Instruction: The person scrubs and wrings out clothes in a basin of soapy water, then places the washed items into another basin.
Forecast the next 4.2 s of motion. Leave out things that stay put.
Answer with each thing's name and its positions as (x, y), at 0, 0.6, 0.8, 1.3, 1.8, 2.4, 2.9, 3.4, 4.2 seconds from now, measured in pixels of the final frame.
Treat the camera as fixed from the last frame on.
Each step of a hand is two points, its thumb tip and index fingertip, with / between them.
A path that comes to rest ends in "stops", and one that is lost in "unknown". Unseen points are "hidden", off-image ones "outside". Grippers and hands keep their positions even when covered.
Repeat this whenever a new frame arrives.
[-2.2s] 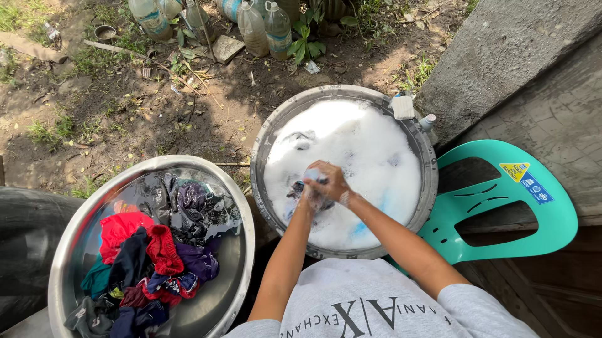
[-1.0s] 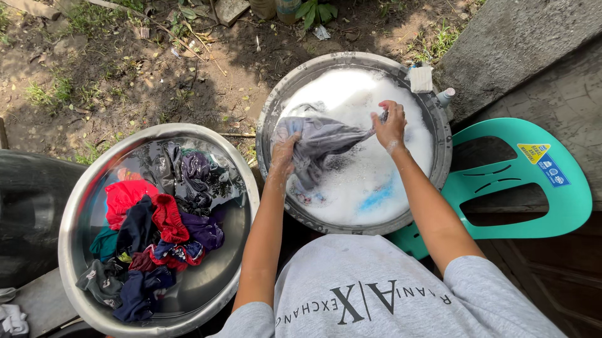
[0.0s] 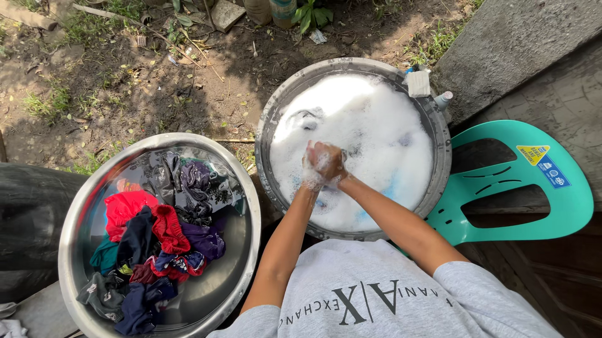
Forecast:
small gray garment: (321, 166) (324, 166) (312, 147) (299, 149) (315, 155) (306, 138) (312, 156) (312, 151) (317, 158)
left hand: (329, 149)/(326, 145) (311, 142)/(315, 141) (280, 139)/(296, 136) (301, 146)/(296, 132) (312, 148)/(317, 147) (277, 124)/(280, 119) (291, 136)/(297, 133) (269, 137)/(272, 132) (298, 148)/(302, 146)
right hand: (307, 153)/(312, 155) (323, 131)/(322, 134) (351, 117)/(365, 106) (330, 175)/(334, 153) (314, 141)/(321, 132) (361, 147)/(357, 135) (333, 176)/(332, 164) (381, 122)/(381, 118) (353, 162)/(345, 149)

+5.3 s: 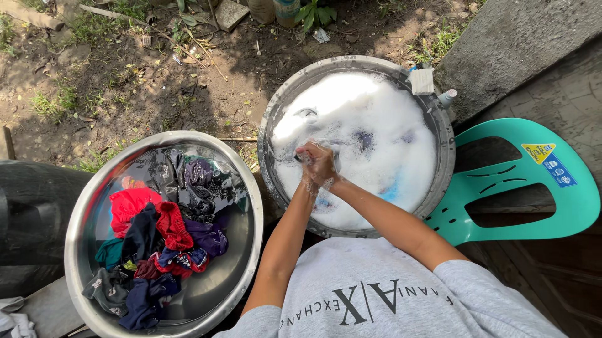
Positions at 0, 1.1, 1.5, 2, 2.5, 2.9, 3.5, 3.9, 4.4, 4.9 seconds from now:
small gray garment: (313, 158) (322, 157) (318, 150) (321, 146) (300, 144) (320, 156) (318, 156) (319, 139) (322, 151) (332, 143)
left hand: (312, 142)/(322, 149) (302, 143)/(316, 143) (307, 144)/(309, 144) (301, 138)/(302, 136) (247, 133)/(266, 124) (305, 136)/(312, 137) (308, 134)/(317, 136) (288, 126)/(294, 128) (325, 144)/(321, 136) (320, 153)/(313, 136)
right hand: (300, 150)/(305, 148) (305, 151)/(313, 155) (309, 137)/(318, 138) (357, 109)/(358, 115) (341, 146)/(333, 134) (292, 153)/(302, 155) (301, 142)/(303, 140) (370, 107)/(364, 117) (320, 149)/(308, 124) (340, 116)/(329, 113)

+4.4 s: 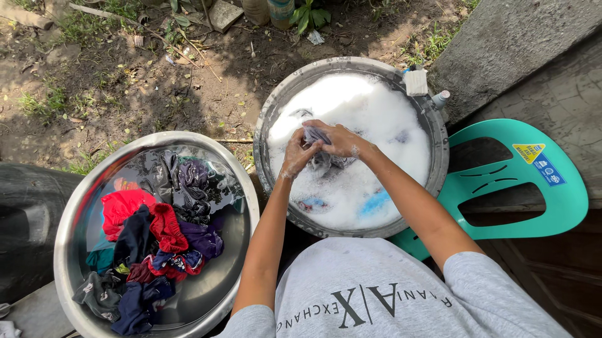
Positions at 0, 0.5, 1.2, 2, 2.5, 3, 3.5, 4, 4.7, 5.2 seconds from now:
small gray garment: (320, 150) (330, 142) (328, 145) (330, 155) (329, 160) (325, 188) (320, 161) (317, 153) (321, 164) (316, 153)
left hand: (323, 143)/(319, 135) (318, 152)/(311, 135) (299, 142)/(289, 140) (316, 136)/(321, 147) (318, 140)/(310, 140) (312, 167)/(305, 169) (300, 137)/(299, 139) (304, 135)/(311, 131) (300, 128)/(312, 138) (310, 132)/(312, 134)
right hand: (318, 148)/(306, 122) (338, 115)/(328, 112) (358, 134)/(358, 120) (320, 141)/(323, 137) (336, 135)/(344, 131) (320, 158)/(327, 165) (334, 148)/(337, 142) (304, 133)/(311, 135) (317, 118)/(316, 132) (325, 167)/(324, 152)

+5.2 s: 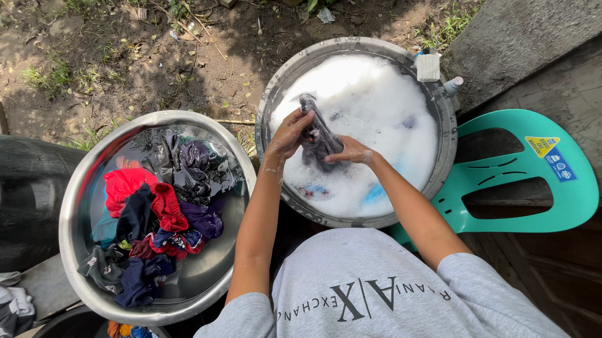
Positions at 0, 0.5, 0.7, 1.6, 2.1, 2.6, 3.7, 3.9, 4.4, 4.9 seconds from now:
small gray garment: (320, 139) (315, 142) (328, 146) (312, 134) (294, 129) (311, 137) (316, 130) (314, 138) (307, 147) (322, 137)
left hand: (315, 117)/(317, 119) (305, 119)/(322, 128) (309, 122)/(320, 134) (281, 120)/(291, 119) (255, 119)/(276, 116) (298, 125)/(313, 131) (330, 128)/(312, 113) (303, 122)/(310, 121) (300, 125)/(315, 127) (299, 122)/(310, 124)
right hand: (330, 153)/(328, 138) (301, 147)/(307, 132) (313, 120)/(323, 122) (331, 111)/(343, 98) (334, 143)/(335, 135) (302, 126)/(308, 124) (330, 140)/(327, 103) (330, 139)/(325, 122) (297, 127)/(301, 134) (344, 110)/(357, 117)

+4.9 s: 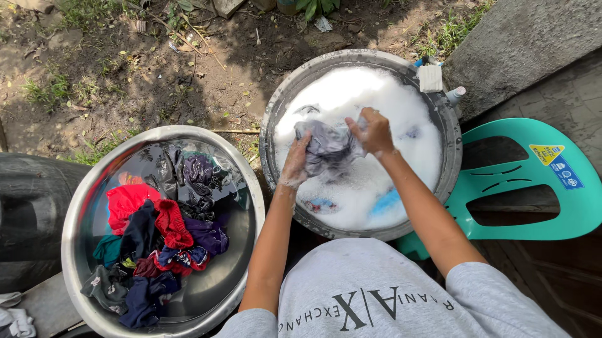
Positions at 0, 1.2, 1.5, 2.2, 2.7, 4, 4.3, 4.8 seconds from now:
small gray garment: (328, 146) hidden hidden (305, 123) (292, 138) (323, 142) (313, 146) (327, 148)
left hand: (305, 132)/(315, 133) (312, 181)/(309, 179) (308, 183)/(307, 180) (272, 124)/(271, 117) (296, 140)/(308, 134) (303, 129)/(297, 128) (294, 130)/(298, 130) (328, 151)/(327, 144)
right hand: (350, 119)/(363, 126) (317, 182)/(323, 148) (323, 193)/(323, 160) (332, 123)/(338, 119) (283, 137)/(292, 114) (324, 121)/(325, 117) (318, 131)/(328, 134) (318, 198)/(322, 198)

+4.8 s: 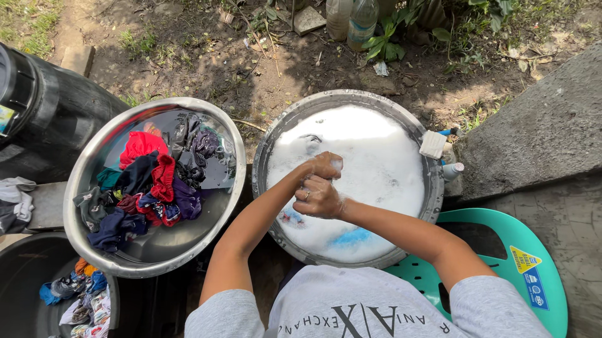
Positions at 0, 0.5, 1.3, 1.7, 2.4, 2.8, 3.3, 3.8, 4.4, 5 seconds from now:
small gray garment: (331, 169) (312, 170) (282, 173) (205, 215) (41, 278) (79, 311) hidden hidden hidden hidden
bright blue garment: (352, 237) (352, 237) (352, 237) (352, 237) (352, 237) (352, 237) (352, 237) (352, 237) (357, 219) (372, 187)
left hand: (336, 176)/(337, 169) (329, 189)/(333, 184) (260, 158)/(259, 156) (195, 208)/(193, 209) (114, 320)/(115, 308) (134, 275)/(136, 263) (234, 184)/(233, 173) (310, 183)/(302, 172) (339, 213)/(334, 200) (307, 171)/(306, 166)
right hand: (302, 205)/(305, 206) (289, 210)/(293, 206) (296, 159)/(305, 151) (217, 207)/(218, 194) (93, 245)/(88, 231) (149, 216)/(143, 208) (283, 161)/(280, 150) (383, 190)/(411, 174) (357, 182)/(360, 182) (381, 181)/(388, 164)

